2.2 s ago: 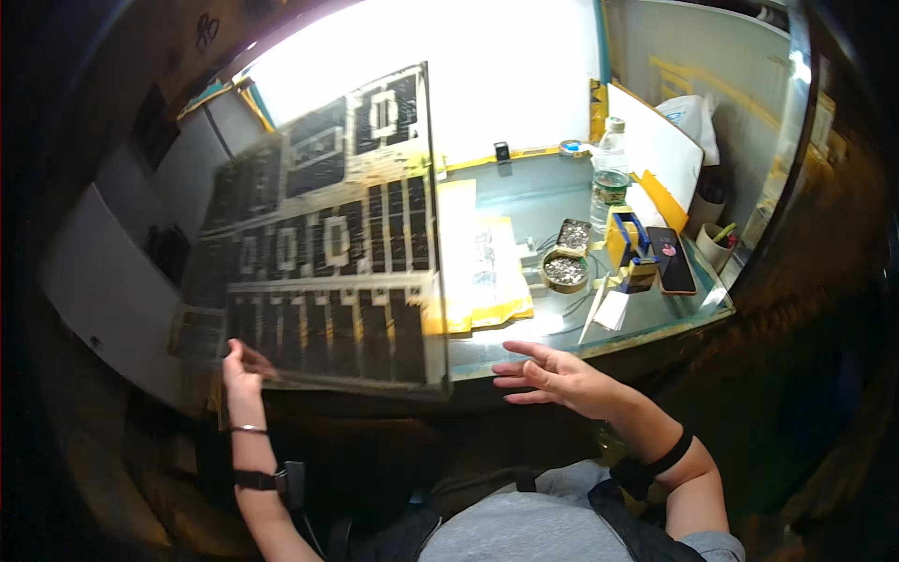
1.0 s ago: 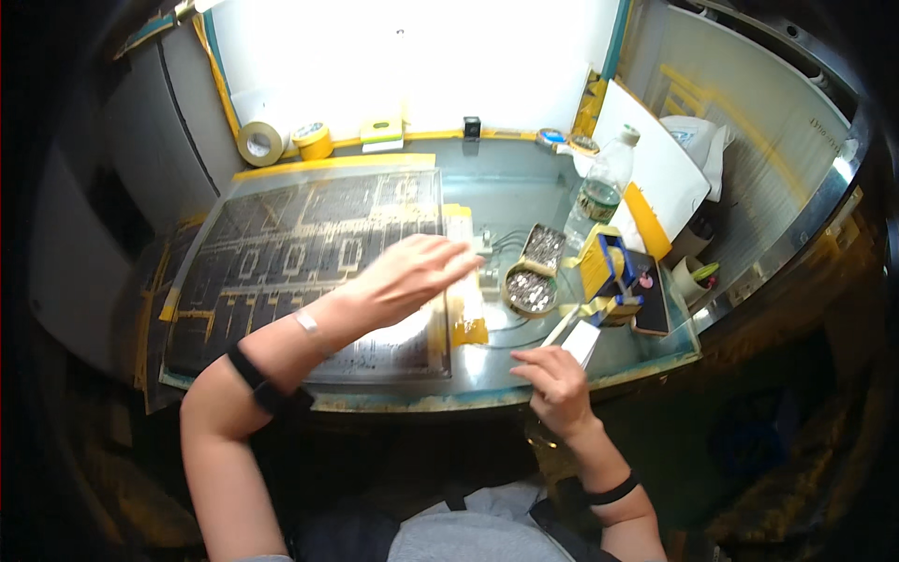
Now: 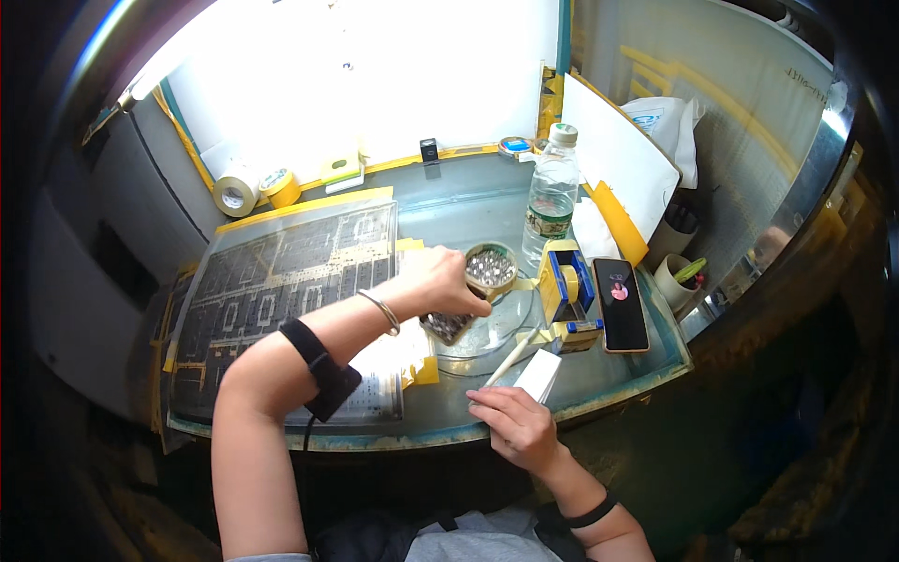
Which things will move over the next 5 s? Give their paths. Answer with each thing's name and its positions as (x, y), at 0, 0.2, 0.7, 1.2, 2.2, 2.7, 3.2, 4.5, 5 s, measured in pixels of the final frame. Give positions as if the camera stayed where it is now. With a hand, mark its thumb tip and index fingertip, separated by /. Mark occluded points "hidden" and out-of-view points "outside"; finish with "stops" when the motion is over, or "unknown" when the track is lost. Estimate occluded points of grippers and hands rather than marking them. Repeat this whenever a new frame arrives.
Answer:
clear dotted film sheets: (285, 309) (285, 309) (285, 309) (285, 309) (285, 309) (289, 327) (286, 325) (277, 323) (245, 317)
white craft knife: (510, 360) (510, 360) (497, 360) (461, 416) (433, 423) (431, 421) (436, 418) (439, 413) (411, 400)
left hand: (481, 309)/(440, 287) (507, 310)/(464, 294) (500, 398)/(477, 399) (384, 422)/(364, 393) (364, 403)/(381, 378) (401, 417)/(376, 389) (410, 419)/(382, 390) (387, 397)/(382, 376) (227, 426)/(219, 422)
right hand: (492, 416)/(479, 406) (494, 415)/(481, 405) (521, 405)/(521, 397) (449, 375)/(450, 381) (419, 407)/(425, 391) (420, 403)/(427, 394) (420, 398)/(434, 392) (434, 392)/(448, 386) (385, 356)/(387, 344)

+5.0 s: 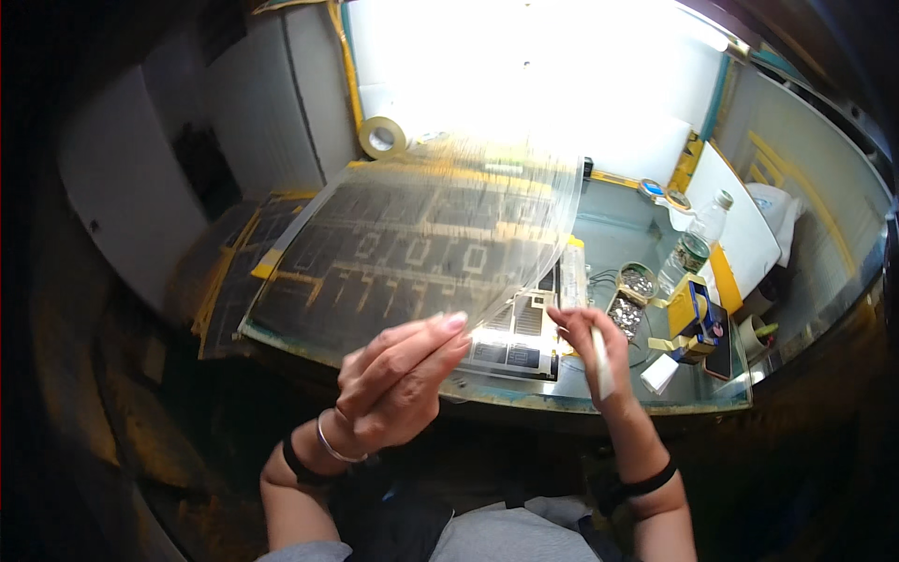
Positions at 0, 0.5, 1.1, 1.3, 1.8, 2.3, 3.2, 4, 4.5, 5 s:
clear dotted film sheets: (428, 246) (407, 279) (238, 174) (291, 200) (354, 210) (375, 298) (466, 302) (452, 300) (417, 312) (369, 318)
white craft knife: (601, 358) (584, 257) (595, 173) (626, 154) (486, 260) (476, 368) (613, 425) (615, 398) (609, 405) (640, 400)
left hand: (434, 342)/(463, 331) (390, 381)/(391, 362) (105, 417)/(91, 414) (107, 424)/(105, 415) (396, 439)/(401, 435) (418, 446)/(405, 459) (526, 406)/(535, 394) (430, 405)/(434, 402) (458, 459)/(451, 447) (273, 360)/(254, 336)
right hand: (567, 321)/(559, 313) (551, 250)/(543, 257) (582, 162)/(577, 158) (609, 120)/(602, 113) (398, 234)/(363, 198) (476, 384)/(455, 379) (578, 404)/(584, 397) (587, 370)/(588, 366) (576, 379)/(576, 375) (614, 377)/(619, 373)

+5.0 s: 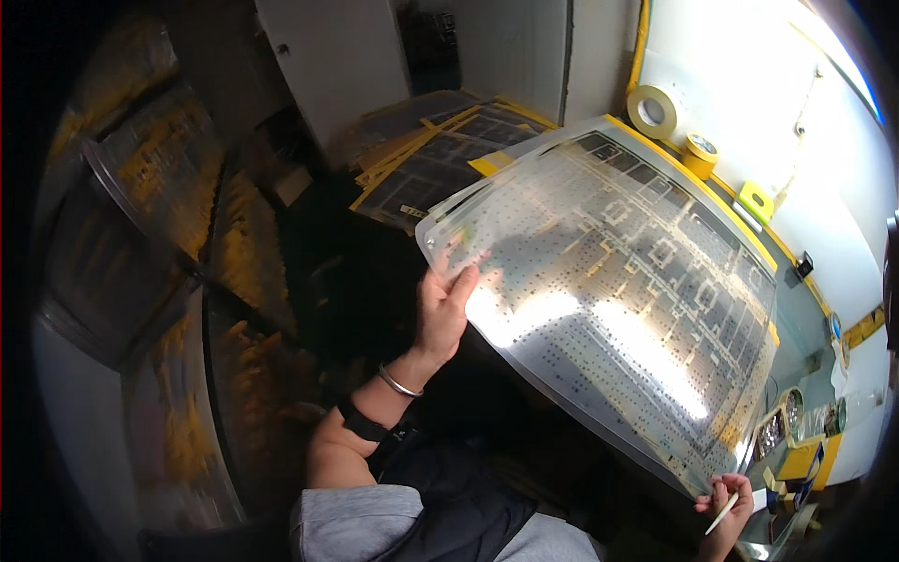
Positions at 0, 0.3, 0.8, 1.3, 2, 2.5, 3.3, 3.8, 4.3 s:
clear dotted film sheets: (611, 295) (600, 287) (593, 294) (622, 273) (676, 300) (707, 329) stops
white craft knife: (722, 513) (725, 516) (724, 516) (702, 521) (693, 495) (726, 536) (691, 530) (684, 531) (708, 538)
left hand: (472, 267)/(461, 229) (474, 269)/(461, 226) (477, 267)/(460, 228) (452, 327)/(440, 276) (490, 239)/(452, 201) (652, 494)/(689, 472) (659, 490)/(693, 471) (666, 485)/(690, 474) (680, 474)/(692, 467)
right hand: (724, 480)/(727, 478) (720, 488)/(724, 478) (722, 487)/(722, 480) (710, 487)/(713, 490) (706, 467)/(705, 461) (736, 510)/(740, 486) (686, 501)/(696, 498) (684, 500)/(692, 500) (727, 486)/(730, 476)

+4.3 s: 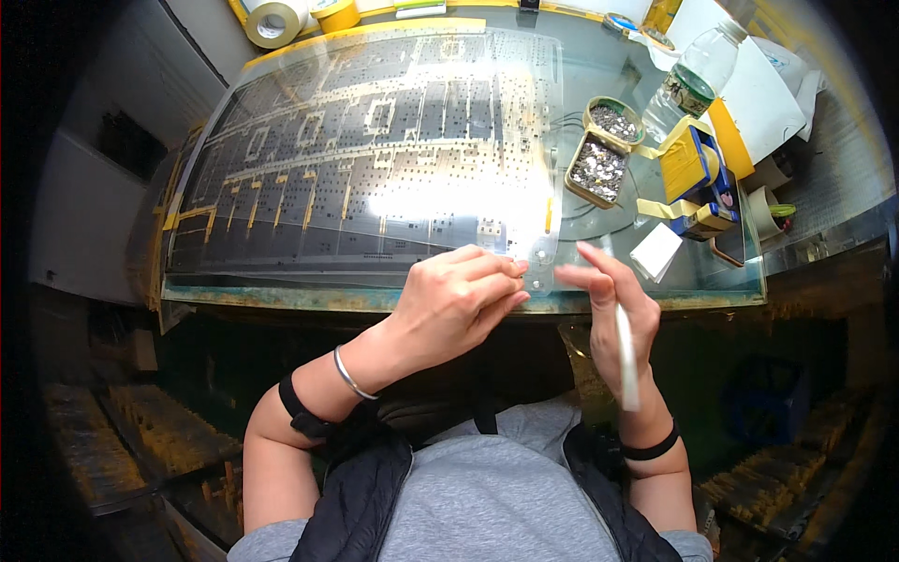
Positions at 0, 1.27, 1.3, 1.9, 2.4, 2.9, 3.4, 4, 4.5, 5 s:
white craft knife: (624, 344) (581, 327) (582, 327) (584, 326) (580, 328) (583, 323) (579, 313) (676, 360) (723, 353) (705, 365)
left hand: (513, 301)/(518, 284) (524, 292)/(526, 284) (525, 291)/(526, 282) (520, 297)/(522, 290) (526, 283)/(525, 276) (513, 319)/(519, 289) (518, 316)/(517, 292) (529, 295)/(531, 286) (522, 292)/(525, 284) (531, 290)/(534, 277)
right hand: (585, 271)/(581, 256) (552, 283)/(554, 275) (553, 282)/(555, 276) (553, 281)/(551, 276) (552, 283)/(555, 278) (543, 291)/(546, 281) (555, 275)/(569, 286) (659, 307)/(675, 314) (734, 322)/(735, 333) (709, 316)/(718, 318)

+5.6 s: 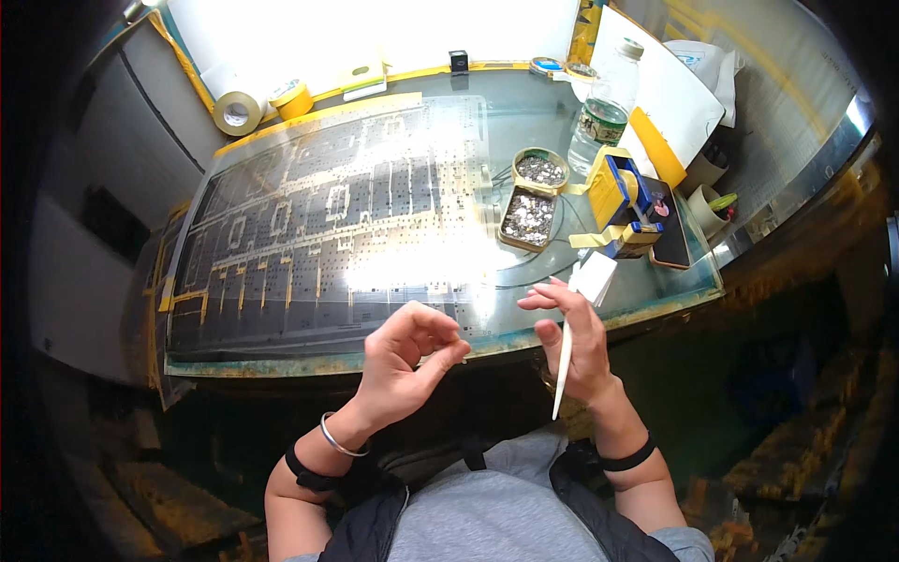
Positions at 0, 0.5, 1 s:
white craft knife: (565, 351) (554, 336) (554, 327)
left hand: (460, 347)/(454, 334) (443, 340)/(447, 335) (532, 219)/(521, 212)
right hand: (531, 318)/(536, 300) (525, 302)/(529, 297) (530, 293)/(536, 286)

